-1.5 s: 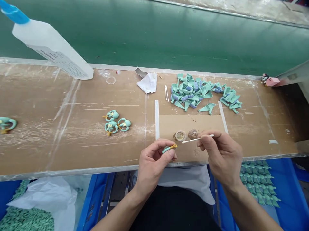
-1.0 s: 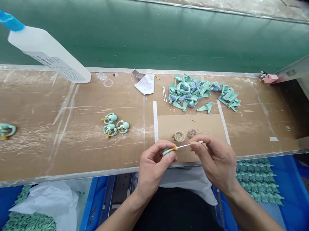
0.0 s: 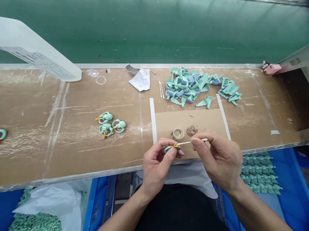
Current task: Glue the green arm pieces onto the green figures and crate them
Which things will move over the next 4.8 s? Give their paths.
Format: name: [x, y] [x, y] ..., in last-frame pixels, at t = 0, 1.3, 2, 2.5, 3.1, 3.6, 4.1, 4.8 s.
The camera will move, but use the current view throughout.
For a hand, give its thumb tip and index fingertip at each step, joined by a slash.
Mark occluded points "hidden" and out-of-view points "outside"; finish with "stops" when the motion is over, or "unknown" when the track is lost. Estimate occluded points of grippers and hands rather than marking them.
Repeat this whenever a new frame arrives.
white cotton swab: [190, 142] [190, 147] [197, 144] [191, 149] [199, 143] [189, 134] [183, 130] [181, 129]
green figure with yellow stem: [170, 148] [171, 149] [170, 150] [171, 151] [170, 150] [163, 147] [161, 146] [173, 151]
green arm piece: [209, 101] [209, 101] [209, 101] [209, 101] [209, 101] [209, 101] [209, 101] [222, 101]
left hand: [178, 147]/[178, 148] [177, 149]/[179, 149] [176, 152]/[178, 151] [175, 154]/[178, 152] [174, 154]/[177, 153] [169, 154]/[168, 156] [162, 149]/[165, 147] [174, 152]/[177, 152]
right hand: [194, 139]/[194, 147] [193, 145]/[192, 153] [199, 142]/[198, 148] [193, 146]/[193, 154] [199, 139]/[200, 145] [192, 133]/[190, 138] [201, 121]/[199, 123] [230, 105]/[221, 105]

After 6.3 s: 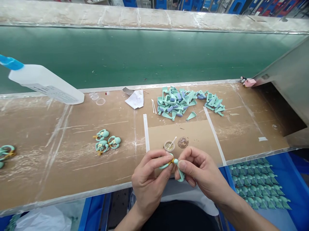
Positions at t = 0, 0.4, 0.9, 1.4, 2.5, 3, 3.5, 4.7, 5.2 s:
white cotton swab: [172, 142] [172, 142] [172, 142] [172, 142] [172, 142] [172, 142] [172, 142] [176, 146] [171, 150]
green figure with yellow stem: [167, 163] [173, 171] [184, 177] [187, 204] [245, 115] [247, 92] [247, 95] stops
green arm piece: [180, 171] [185, 178] [191, 185] [181, 224] [235, 112] [238, 93] [237, 96] stops
green figure with yellow stem: [6, 151] [6, 151] [6, 151] [6, 151] hidden hidden hidden [138, 152] [152, 161]
left hand: [172, 163]/[173, 159] [170, 169]/[179, 167] [176, 176]/[187, 175] [176, 192]/[180, 185] unknown
right hand: [177, 162]/[181, 168] [182, 163]/[185, 174] [188, 170]/[191, 181] [199, 190]/[194, 194] [246, 112]/[241, 115] [248, 87]/[252, 86] [232, 116]/[232, 115] [177, 145]/[178, 150] [179, 150]/[173, 156]

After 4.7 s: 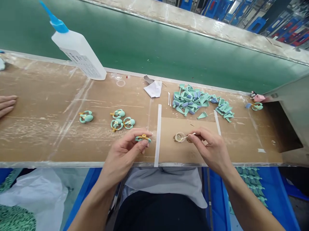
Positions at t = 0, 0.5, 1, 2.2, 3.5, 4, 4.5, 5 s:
white cotton swab: [188, 136] [183, 139] [193, 138] [190, 148] [191, 149] [192, 150] [193, 150] [198, 143]
green figure with yellow stem: [143, 139] [155, 149] [169, 151] [171, 156] [170, 157] [171, 157] [171, 158] [173, 156]
left hand: [147, 139]/[148, 135] [160, 142]/[169, 143] [174, 150]/[179, 148] [179, 155]/[183, 151] [179, 155]/[182, 153] [178, 155]/[182, 153] [179, 156]/[184, 153] [177, 158]/[182, 154]
right hand: [190, 135]/[189, 141] [191, 140]/[185, 144] [196, 139]/[194, 141] [191, 147]/[191, 153] [194, 146]/[192, 153] [196, 147]/[195, 155] [196, 147]/[196, 154] [200, 141]/[198, 147]

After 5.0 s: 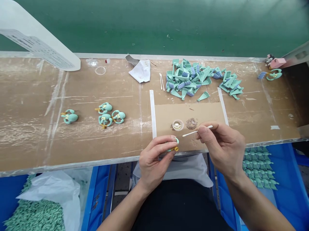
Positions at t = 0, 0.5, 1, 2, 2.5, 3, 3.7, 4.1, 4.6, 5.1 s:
white cotton swab: [197, 132] [194, 142] [187, 143] [179, 119] stops
green figure with yellow stem: [173, 144] [172, 147] [173, 150] [169, 144] [168, 143] [168, 146] [172, 151] [178, 158] [173, 155] [163, 152]
green arm piece: [203, 96] [203, 96] [203, 96] [203, 93] [206, 110] [206, 114] [185, 158] [189, 167] [183, 167] [161, 166]
left hand: [175, 150]/[179, 146] [175, 151]/[178, 147] [171, 151]/[176, 149] [169, 146]/[173, 145] [171, 145]/[173, 141] [172, 146]/[175, 140] [177, 150]/[180, 144] [178, 156]/[186, 153] [178, 158]/[183, 151] [156, 149]/[170, 152]
right hand: [199, 130]/[198, 136] [196, 139]/[196, 147] [189, 140]/[188, 150] [206, 95]/[202, 97] [209, 108]/[207, 104] [204, 119]/[203, 120] [183, 148]/[185, 157] [188, 153]/[192, 162] [181, 156]/[184, 164] [184, 161]/[181, 160]

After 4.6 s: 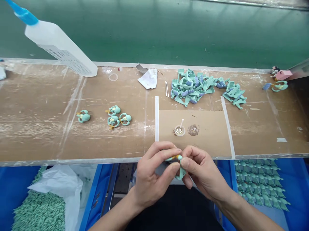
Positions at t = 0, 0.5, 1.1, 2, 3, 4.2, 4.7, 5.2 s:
green figure with yellow stem: [173, 158] [164, 155] [167, 165] [164, 159] [166, 169] [287, 102] [284, 98] [278, 92]
green arm piece: [181, 171] [161, 166] [167, 172] [164, 180] [154, 188] [271, 102] [270, 99] [268, 94]
left hand: [177, 162]/[182, 156] [157, 151]/[170, 155] [172, 177]/[181, 164] [161, 165]/[174, 153] [158, 164]/[171, 147] unknown
right hand: [180, 160]/[183, 168] [183, 165]/[180, 164] [173, 175]/[169, 177] [179, 172]/[175, 172] [180, 173]/[174, 170] [293, 92]/[290, 100] unknown

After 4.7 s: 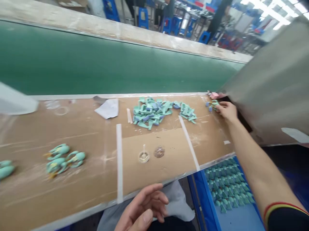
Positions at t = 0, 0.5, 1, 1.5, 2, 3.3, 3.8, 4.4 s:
white cotton swab: [144, 151] [144, 151] [147, 157] [149, 161] [145, 162] [148, 178] [154, 174] [153, 177]
green figure with yellow stem: [222, 115] [211, 114] stops
green arm piece: [216, 115] [209, 114] stops
green figure with yellow stem: [75, 158] [78, 162] [90, 170] [109, 178] [121, 184] [134, 189] [137, 187] [137, 189]

